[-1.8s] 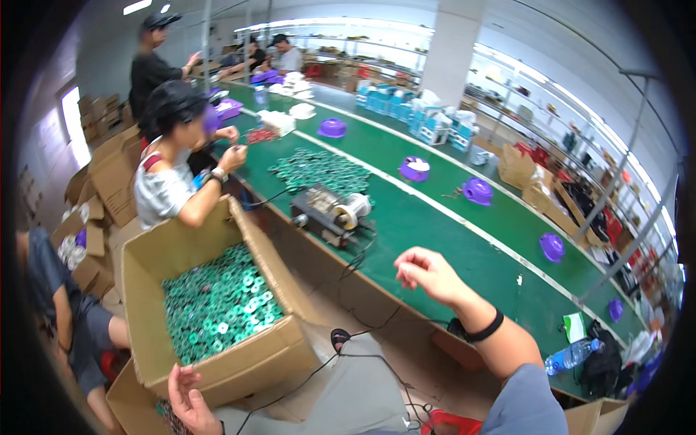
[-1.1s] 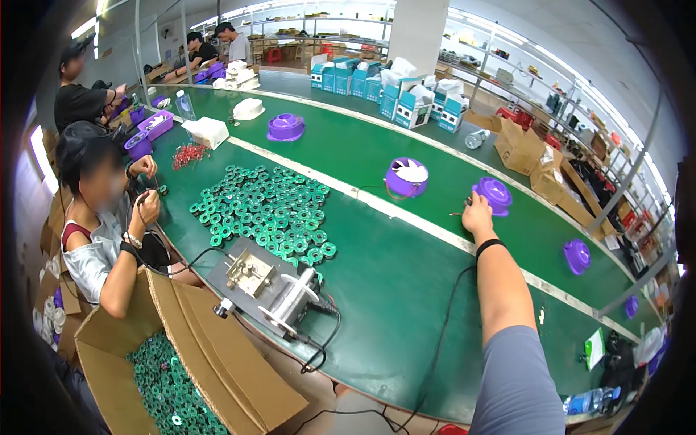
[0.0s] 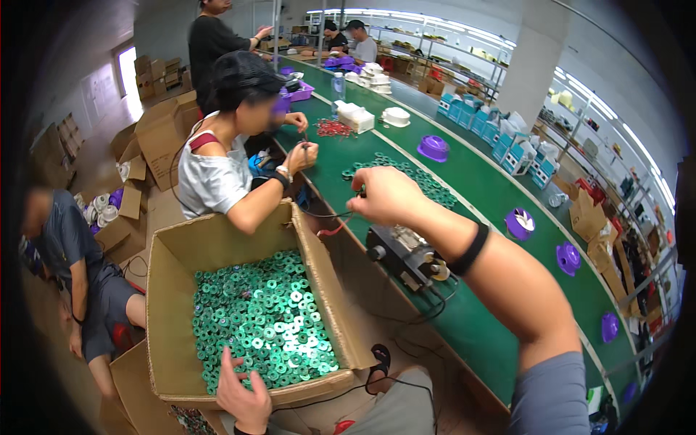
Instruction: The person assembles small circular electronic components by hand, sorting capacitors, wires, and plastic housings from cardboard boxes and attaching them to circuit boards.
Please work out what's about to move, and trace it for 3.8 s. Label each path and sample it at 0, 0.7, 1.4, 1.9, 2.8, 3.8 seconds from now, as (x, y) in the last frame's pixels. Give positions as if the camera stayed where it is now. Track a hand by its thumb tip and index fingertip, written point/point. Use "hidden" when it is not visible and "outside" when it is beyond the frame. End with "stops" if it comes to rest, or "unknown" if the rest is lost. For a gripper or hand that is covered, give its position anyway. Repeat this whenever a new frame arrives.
left hand: (252, 375)/(224, 350) (269, 377)/(248, 354) outside (232, 415)/(232, 414) (175, 412)/(178, 408) outside
right hand: (355, 205)/(360, 192) (307, 212)/(309, 203) (274, 393)/(252, 361) (278, 396)/(276, 359) (273, 401)/(262, 365) outside/(315, 426)

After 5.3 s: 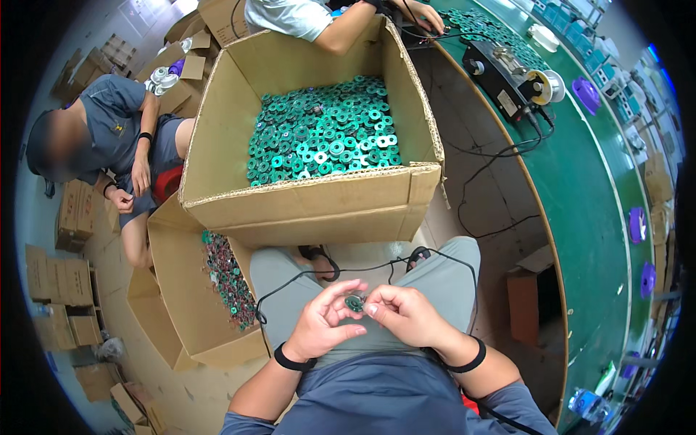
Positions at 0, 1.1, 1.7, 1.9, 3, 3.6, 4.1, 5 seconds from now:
round green circuit board with coil: (355, 302) (346, 301) (347, 302) (346, 306) (345, 308) (345, 319) (350, 321) (260, 161)
thin red lead wire: hidden (362, 306) (365, 300) (363, 301) (363, 307) (364, 323) (370, 316) hidden
left hand: (363, 329)/(359, 282) (358, 318)/(353, 290) (359, 317)/(352, 290) (360, 324)/(353, 292) (356, 319)/(350, 295) (354, 330)/(353, 307) (356, 333)/(357, 308) (266, 171)/(261, 152)
right hand: (367, 310)/(369, 313) (372, 311)/(371, 314) (375, 305)/(375, 305) (375, 301)/(374, 303) (379, 312)/(375, 316) (379, 327)/(378, 329) (382, 335)/(382, 338) (601, 141)/(600, 142)

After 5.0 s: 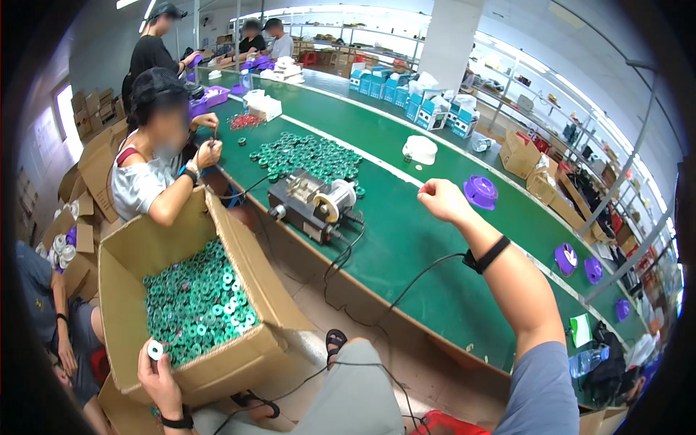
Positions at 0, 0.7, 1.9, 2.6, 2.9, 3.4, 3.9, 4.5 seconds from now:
round green circuit board with coil: (155, 350) (152, 360) (164, 356) (257, 426) outside (226, 434) outside outside
thin red lead wire: hidden hidden hidden (275, 412) (252, 432) (243, 431) (247, 430) hidden
left hand: (162, 357)/(153, 342) (154, 358)/(147, 352) (168, 361)/(163, 350) (266, 432)/(260, 418) outside/(237, 429) outside/(231, 425) outside/(235, 427) outside/(244, 429)
right hand: (421, 197)/(422, 197) (402, 168)/(408, 164) (342, 145)/(349, 135) (289, 423)/(290, 418) (262, 434)/(266, 431) outside (253, 426)/(258, 428) outside

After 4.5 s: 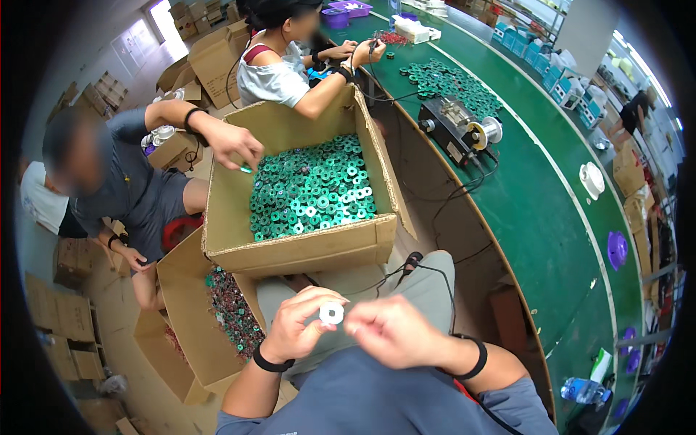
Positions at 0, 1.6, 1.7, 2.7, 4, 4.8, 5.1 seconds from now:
round green circuit board with coil: (332, 313) (337, 322) (335, 321) (315, 315) (336, 331) (332, 327) (341, 327)
left hand: (337, 327)/(343, 307) (342, 334)/(343, 310) (342, 334)/(342, 310) (315, 317)/(324, 310) (340, 341)/(340, 319) (341, 338)/(341, 317) (346, 339)/(347, 317)
right hand: (353, 326)/(353, 329) (361, 327)/(360, 335) (361, 331)/(359, 340) (339, 318)/(337, 321) (362, 332)/(360, 341) (367, 327)/(367, 334) (365, 332)/(366, 338)

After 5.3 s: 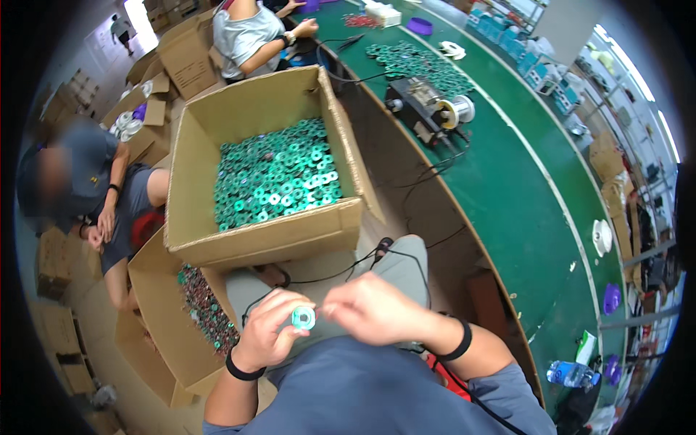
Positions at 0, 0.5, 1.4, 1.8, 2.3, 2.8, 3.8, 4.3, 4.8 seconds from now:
round green circuit board with coil: (303, 318) (302, 315) (286, 306) (248, 323) (259, 368) (248, 356) hidden hidden hidden
thin red lead wire: hidden hidden (331, 312) (340, 301) hidden hidden hidden hidden hidden
left hand: (310, 330)/(308, 309) (311, 325)/(307, 303) (294, 318)/(288, 294) (256, 334)/(250, 312) (268, 373)/(259, 353) (256, 363)/(248, 343) (254, 168)/(246, 161) (268, 163)/(263, 156) (269, 161)/(269, 163)
right hand: (327, 327)/(336, 330) (331, 324)/(337, 328) (347, 314)/(351, 319) (346, 302)/(343, 306) (193, 312)/(205, 313) (282, 322)/(272, 305) (489, 236)/(509, 213) (483, 238)/(502, 212) (480, 241)/(498, 215)

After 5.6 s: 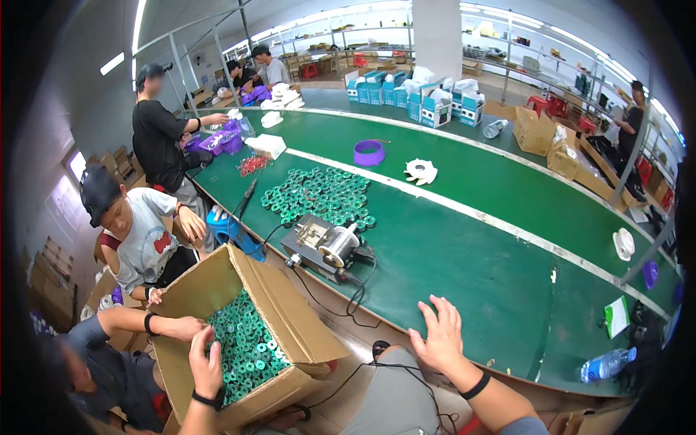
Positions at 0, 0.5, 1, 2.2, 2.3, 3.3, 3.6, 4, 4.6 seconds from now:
purple plastic ring housing: (369, 152) (369, 152) (369, 152) (369, 152) (369, 152) (446, 168) (453, 169) (464, 178) (464, 178)
left hand: (216, 346)/(211, 332) (217, 389)/(212, 379) (204, 370)/(202, 362) (213, 376)/(208, 366) (214, 376)/(208, 367) (212, 382)/(206, 371) (215, 382)/(211, 372) (214, 393)/(201, 381) outside
right hand: (413, 333)/(423, 305) (410, 328)/(422, 302) (408, 311)/(421, 288) (428, 216)/(429, 203) (428, 217)/(429, 203) (452, 179)/(453, 177) (458, 179)/(456, 165) (376, 234)/(357, 214) (248, 370)/(234, 350)

